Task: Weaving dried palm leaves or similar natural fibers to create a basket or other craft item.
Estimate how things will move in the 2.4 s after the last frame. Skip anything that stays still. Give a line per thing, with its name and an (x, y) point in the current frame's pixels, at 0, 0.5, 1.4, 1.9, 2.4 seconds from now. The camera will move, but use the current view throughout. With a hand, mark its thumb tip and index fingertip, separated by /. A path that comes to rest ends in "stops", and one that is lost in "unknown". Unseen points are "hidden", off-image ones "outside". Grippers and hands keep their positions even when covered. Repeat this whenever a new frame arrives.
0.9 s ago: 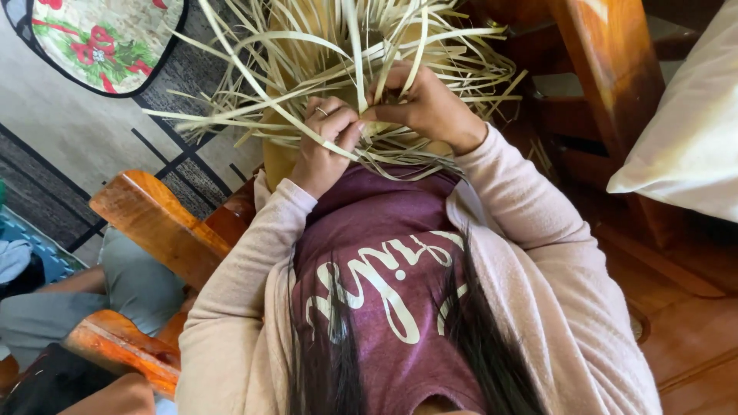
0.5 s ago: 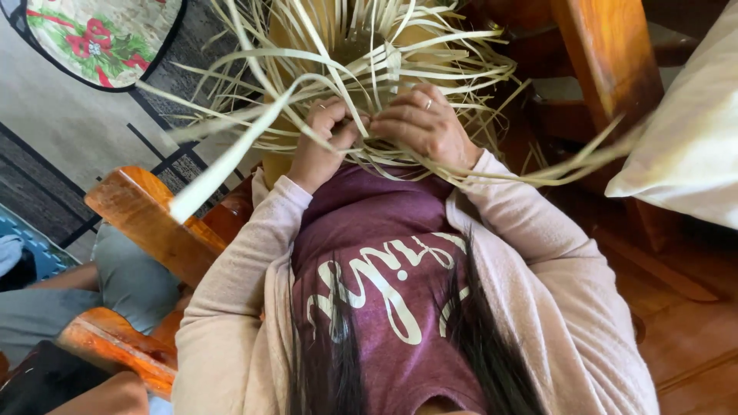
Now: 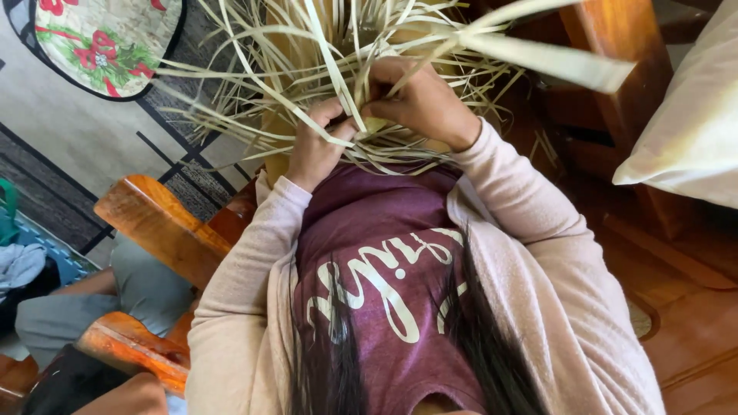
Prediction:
left hand: (366, 121)/(365, 108) (366, 127)/(370, 125) (372, 113)/(366, 123) (378, 134)/(376, 136) (368, 102)/(375, 83)
right hand: (361, 113)/(360, 95) (376, 137)/(372, 129) (380, 133)/(380, 137) (371, 103)/(378, 96) (382, 103)/(366, 89)

